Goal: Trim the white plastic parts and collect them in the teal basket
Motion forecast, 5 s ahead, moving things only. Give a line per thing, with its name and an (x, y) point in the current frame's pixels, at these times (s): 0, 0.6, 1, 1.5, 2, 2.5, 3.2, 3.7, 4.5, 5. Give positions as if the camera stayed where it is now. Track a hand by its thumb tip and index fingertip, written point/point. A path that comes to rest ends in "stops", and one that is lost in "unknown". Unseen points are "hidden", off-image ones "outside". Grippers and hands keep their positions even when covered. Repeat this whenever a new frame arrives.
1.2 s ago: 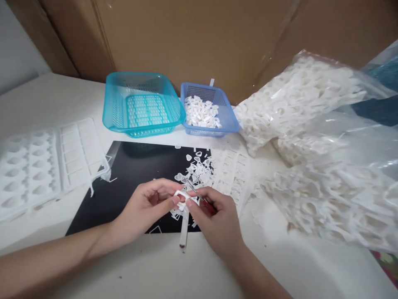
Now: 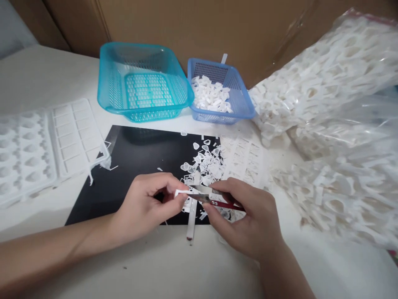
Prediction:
left hand: (185, 192)/(186, 199) (189, 187)/(194, 188) (189, 185)/(194, 189) (188, 187)/(195, 190) (188, 187)/(195, 190) (188, 187)/(195, 187) (188, 186)/(194, 190) (189, 186)/(192, 191) stops
right hand: (208, 199)/(210, 193) (211, 196)/(211, 193) (210, 194)/(210, 192) (210, 194)/(210, 192) (210, 193)/(209, 189) (210, 193)/(210, 189) (210, 192)/(207, 188) (210, 193)/(208, 192) (213, 193)/(211, 190) (211, 195)/(208, 193)

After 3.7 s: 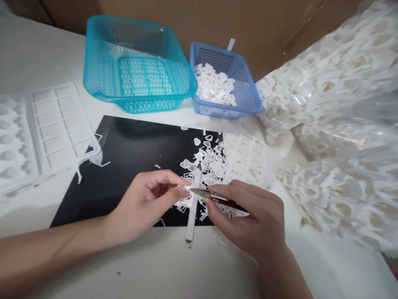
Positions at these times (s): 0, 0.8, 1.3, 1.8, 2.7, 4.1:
red-handled thread snips: (218, 198) (223, 198) (219, 199) (217, 198) (229, 193) (234, 173)
white square plastic part: (188, 189) (189, 191) (187, 190) (187, 191) (187, 190) (197, 197)
left hand: (190, 187)/(193, 192) (190, 188)/(193, 194) (188, 188)/(192, 193) (190, 186)/(194, 192) (188, 188)/(192, 193) (192, 198)/(202, 206)
right hand: (213, 195)/(211, 194) (217, 195)/(214, 193) (214, 198)/(211, 195) (212, 197)/(210, 196) (218, 190)/(220, 188) (233, 177)/(227, 177)

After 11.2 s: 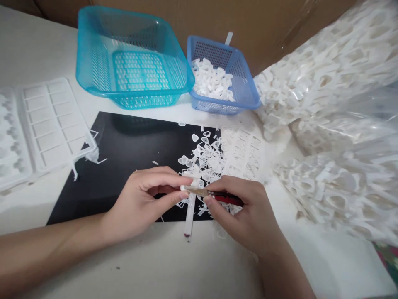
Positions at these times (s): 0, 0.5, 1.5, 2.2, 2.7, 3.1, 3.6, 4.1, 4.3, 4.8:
red-handled thread snips: (214, 195) (217, 195) (240, 183) (243, 200) (244, 203) (244, 206) (245, 209) (250, 201) stops
white square plastic part: (185, 188) (185, 188) (198, 199) (198, 193) (197, 193) (195, 193) (192, 188) (197, 194) (197, 194) (192, 197)
left hand: (184, 193)/(197, 183) (185, 194)/(196, 183) (189, 212)/(193, 221) (185, 195)/(183, 203) (184, 195)/(182, 205) (180, 193)/(182, 207) (184, 194)/(185, 206) (186, 198)/(197, 188) (187, 197)/(198, 189) (185, 190)/(195, 191)
right hand: (207, 195)/(203, 197) (210, 196)/(206, 198) (201, 192)/(227, 203) (197, 198)/(233, 210) (194, 200)/(233, 214) (190, 202)/(231, 217) (191, 201)/(230, 217) (196, 203)/(230, 212) (197, 201)/(230, 211) (196, 205)/(231, 213)

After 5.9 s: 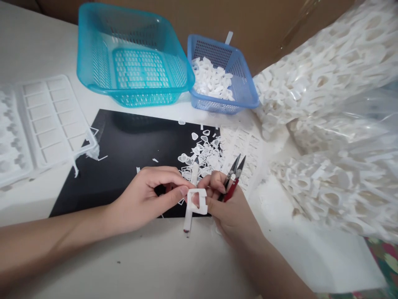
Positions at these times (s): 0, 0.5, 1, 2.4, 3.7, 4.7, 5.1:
red-handled thread snips: (231, 179) (231, 178) (223, 177) (228, 179) (244, 184) stops
white square plastic part: (197, 200) (197, 201) (200, 200) (190, 192) (192, 195) (191, 197) (193, 200)
left hand: (187, 187)/(195, 195) (187, 189)/(191, 201) (190, 203)/(195, 192) (193, 208)/(196, 182) (190, 212)/(201, 184) (194, 211)/(197, 194) (193, 213)/(197, 197)
right hand: (189, 204)/(221, 193) (188, 205)/(220, 194) (190, 213)/(216, 193) (196, 188)/(215, 190) (207, 182)/(227, 197) (204, 182)/(226, 196) (205, 182)/(227, 200)

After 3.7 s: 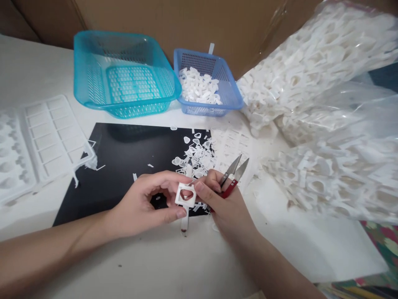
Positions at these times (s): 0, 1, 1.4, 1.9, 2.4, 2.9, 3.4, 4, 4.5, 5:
red-handled thread snips: (230, 179) (227, 179) (229, 180) (230, 179) (228, 179) (238, 185) (248, 193) (245, 186) (249, 179) (227, 184)
white square plastic part: (186, 195) (186, 197) (187, 200) (188, 199) (187, 199) (173, 159) (156, 116) (138, 68) stops
white square plastic part: hidden hidden hidden hidden hidden hidden hidden hidden (214, 50) (177, 177)
left hand: (184, 210)/(192, 183) (188, 209)/(190, 193) (187, 212)/(190, 196) (187, 212)/(190, 194) (187, 212)/(190, 193) (174, 158)/(174, 150) (182, 80)/(181, 68) (199, 89)/(200, 83) (221, 58)/(217, 58) (167, 176)/(186, 164)
right hand: (195, 180)/(217, 193) (194, 180)/(217, 193) (195, 181)/(218, 197) (194, 181)/(218, 195) (194, 182)/(217, 196) (206, 174)/(220, 196) (222, 181)/(204, 202) (222, 174)/(206, 196) (229, 163)/(216, 186) (194, 180)/(196, 176)

